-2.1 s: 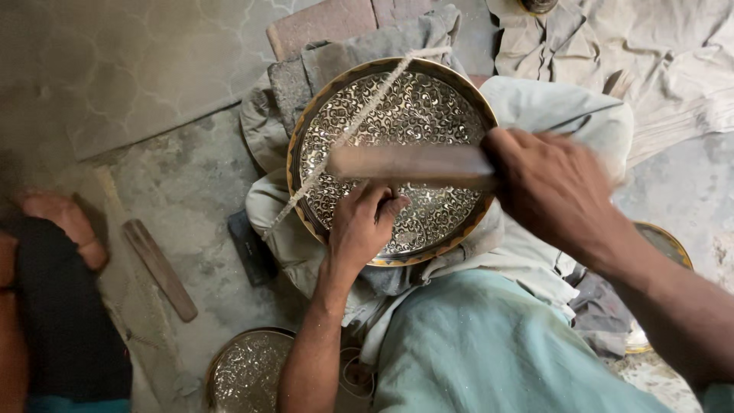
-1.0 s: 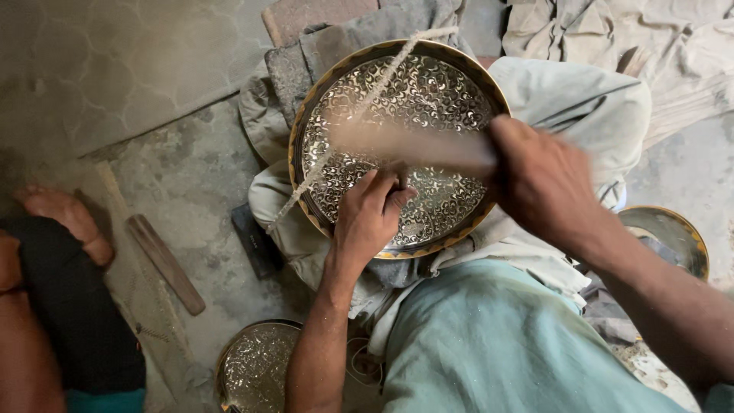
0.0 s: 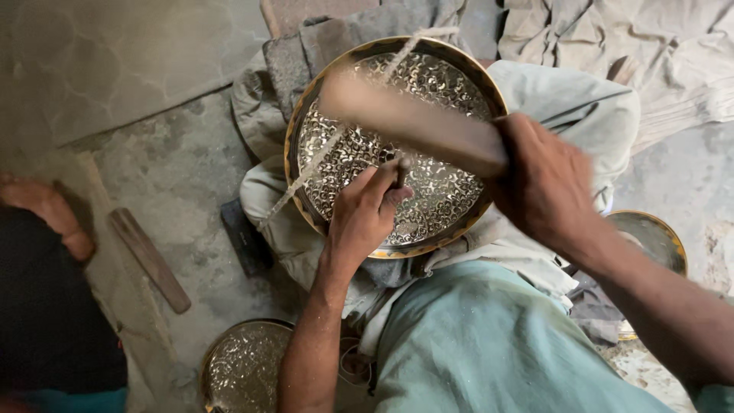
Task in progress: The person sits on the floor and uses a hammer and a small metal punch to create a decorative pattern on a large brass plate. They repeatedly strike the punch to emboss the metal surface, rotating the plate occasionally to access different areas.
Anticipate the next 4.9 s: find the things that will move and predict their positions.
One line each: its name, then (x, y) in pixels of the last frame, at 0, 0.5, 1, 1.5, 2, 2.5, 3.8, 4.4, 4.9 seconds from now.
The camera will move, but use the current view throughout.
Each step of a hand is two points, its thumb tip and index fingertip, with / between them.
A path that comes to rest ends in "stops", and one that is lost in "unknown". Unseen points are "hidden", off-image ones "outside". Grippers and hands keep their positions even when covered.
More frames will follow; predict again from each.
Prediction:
wooden mallet stick: (447, 133) (469, 110) (506, 93) (542, 79) (504, 113) (509, 95) (506, 120) (536, 93) (596, 76)
small metal punch: (401, 173) (402, 173) (394, 172) (388, 167) (396, 164) (398, 163) (399, 159) (405, 165) (400, 159)
left hand: (409, 189)/(403, 163) (412, 192)/(405, 159) (407, 189)/(393, 172) (404, 183)/(393, 168) (410, 179)/(396, 161) (410, 176)/(398, 157) (407, 175)/(398, 153) (419, 178)/(410, 158) (412, 174)/(400, 152)
right hand: (477, 169)/(498, 138) (487, 172)/(508, 138) (477, 159)/(504, 121) (509, 154)/(539, 101) (521, 130)/(509, 90) (524, 131)/(511, 85) (529, 127)/(511, 99) (544, 116)/(540, 76) (539, 127)/(549, 104)

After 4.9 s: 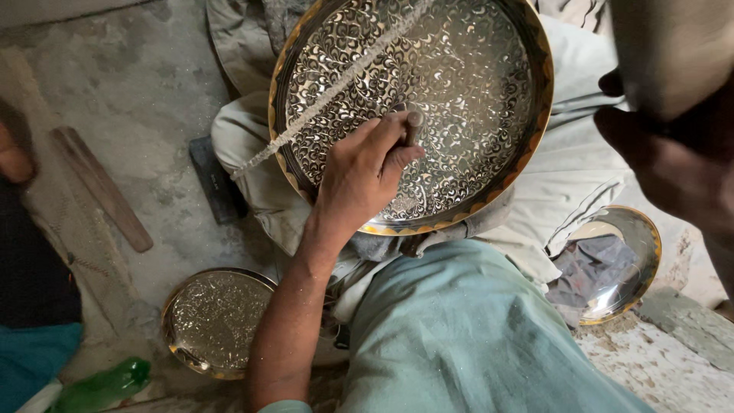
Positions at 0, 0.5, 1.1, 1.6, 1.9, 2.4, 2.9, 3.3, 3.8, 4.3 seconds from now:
large engraved brass plate: (411, 98) (411, 98) (411, 98) (420, 124) (416, 129) (408, 117) stops
wooden mallet stick: (671, 52) (552, 81) (572, 171) (522, 258) (522, 258) (522, 258) (539, 211) (560, 199) (599, 118) (578, 116)
small metal punch: (412, 128) (409, 124) (225, 199) (280, 212) (290, 219) (296, 273) (317, 259) (393, 204) (447, 154) (447, 150)
left hand: (423, 150)/(413, 119) (421, 142)/(414, 117) (253, 191)/(228, 184) (300, 211)/(279, 199) (314, 219)/(291, 204) (318, 269)/(291, 258) (343, 260)/(319, 244) (413, 215)/(401, 198) (459, 173)/(447, 149) (462, 165)/(449, 143)
right hand: (590, 111)/(611, 83) (571, 97)/(561, 49) (551, 178)/(578, 161) (529, 191)/(529, 188) (570, 130)/(571, 103) (521, 171)/(663, 96) (536, 193)/(562, 149) (541, 200)/(540, 165) (583, 196)/(614, 134) (625, 131)/(605, 86)

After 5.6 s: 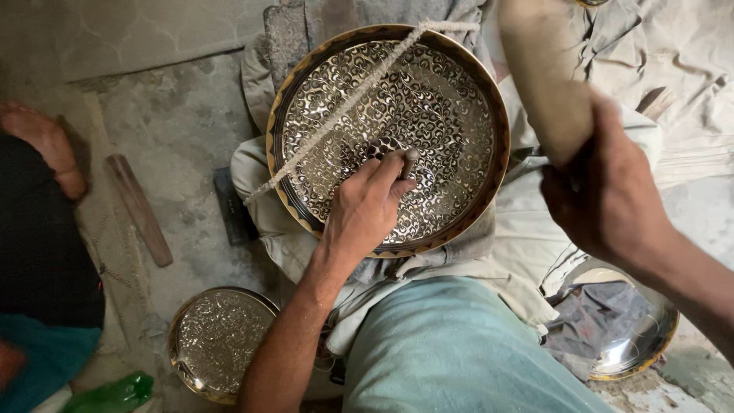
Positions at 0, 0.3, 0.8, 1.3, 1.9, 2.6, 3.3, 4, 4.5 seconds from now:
wooden mallet stick: (556, 98) (537, 152) (532, 142) (518, 161) (533, 115) (528, 140) (505, 171) (550, 173) (519, 191)
small metal punch: (408, 164) (404, 171) (409, 167) (411, 175) (379, 167) (387, 161) (402, 170) stops
left hand: (413, 182)/(407, 156) (415, 185)/(408, 166) (411, 185)/(411, 158) (409, 190)/(411, 168) (394, 183)/(381, 168) (398, 176)/(393, 151) (402, 182)/(406, 161) (400, 181)/(406, 162) (394, 179)/(405, 160)
right hand: (570, 159)/(549, 105) (566, 166)/(549, 103) (564, 160)/(548, 111) (565, 193)/(529, 140) (533, 151)/(524, 92) (582, 180)/(547, 127) (536, 189)/(529, 132) (514, 200)/(549, 147) (536, 210)/(536, 166)

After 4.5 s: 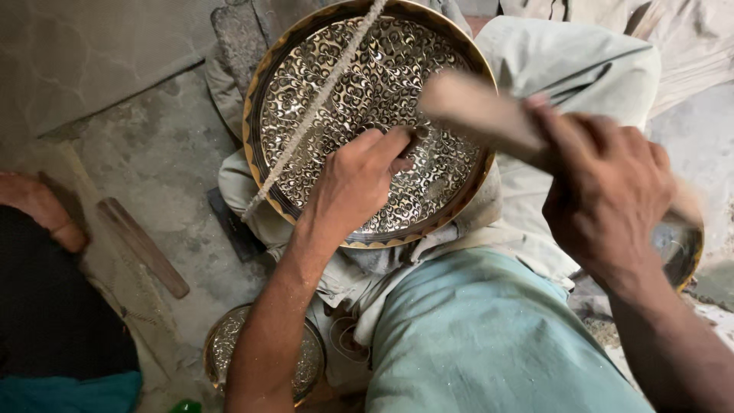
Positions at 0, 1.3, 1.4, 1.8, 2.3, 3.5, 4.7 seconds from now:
wooden mallet stick: (539, 140) (513, 114) (548, 91) (552, 115) (580, 100) (538, 138) (549, 126)
small metal punch: (413, 142) (399, 150) (403, 145) (409, 144) (417, 144) (427, 147) (391, 137)
left hand: (404, 157)/(411, 134) (406, 158)/(400, 140) (408, 162)/(402, 138) (412, 162)/(414, 130) (415, 162)/(417, 138) (416, 163)/(426, 139) (407, 153)/(396, 126)
right hand: (564, 157)/(559, 108) (570, 134)/(547, 80) (562, 136)/(530, 100) (601, 125)/(578, 96) (562, 140)/(556, 99) (551, 175)/(556, 133) (568, 169)/(579, 131)

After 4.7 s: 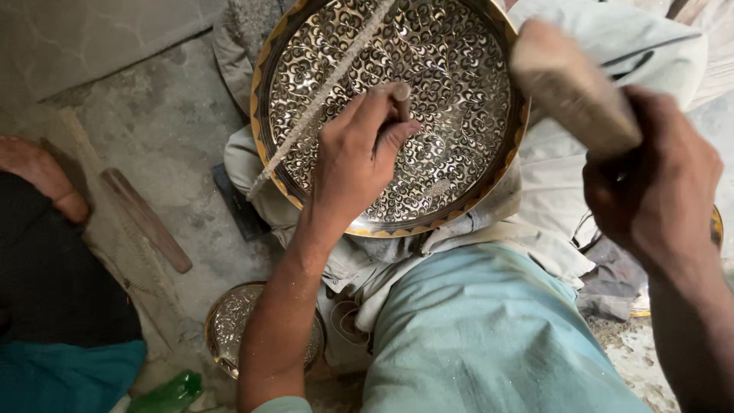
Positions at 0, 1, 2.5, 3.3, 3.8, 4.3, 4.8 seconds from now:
wooden mallet stick: (585, 101) (555, 94) (643, 76) (581, 113) (575, 112) (621, 102) (561, 139)
small metal punch: (401, 104) (425, 110) (436, 108) (441, 112) (445, 110) (449, 111) (441, 115)
left hand: (418, 123)/(407, 92) (425, 127)/(426, 97) (434, 129)/(439, 95) (437, 128)/(449, 97) (432, 126)/(443, 100) (433, 129)/(446, 104) (426, 126)/(443, 103)
right hand: (601, 151)/(621, 107) (589, 119)/(601, 62) (593, 129)/(606, 73) (589, 144)/(609, 85) (585, 148)/(601, 89) (596, 165)/(621, 96) (604, 167)/(604, 117)

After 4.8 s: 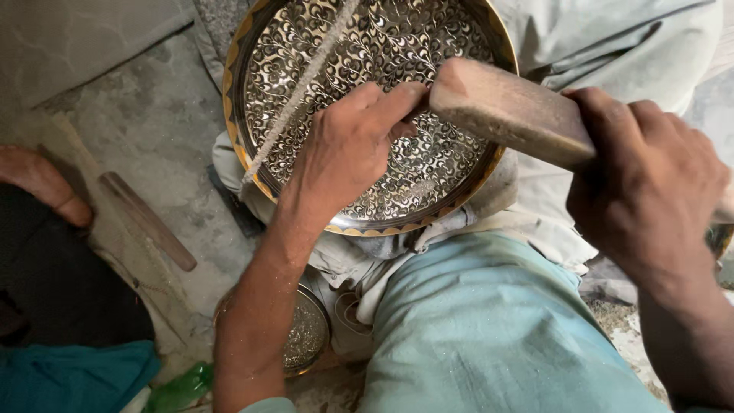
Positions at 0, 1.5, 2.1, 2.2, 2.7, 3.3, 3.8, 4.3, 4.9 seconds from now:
wooden mallet stick: (548, 128) (650, 53) (697, 191) (695, 194) (680, 165) outside hidden outside outside
small metal punch: (417, 108) (294, 172) (303, 305) (304, 293) (295, 253) (328, 137) hidden hidden hidden
left hand: (402, 121)/(418, 95) (336, 170)/(321, 167) (330, 302)/(300, 288) (330, 293)/(301, 277) (321, 253)/(300, 244) (353, 107)/(340, 117) (365, 99)/(367, 126) (359, 102)/(366, 130) (365, 93)/(366, 117)
right hand: (597, 158)/(593, 104) (630, 121)/(679, 67) (634, 199)/(640, 175) (632, 199)/(640, 175) (619, 174)/(625, 155) outside outside (326, 17)/outside outside

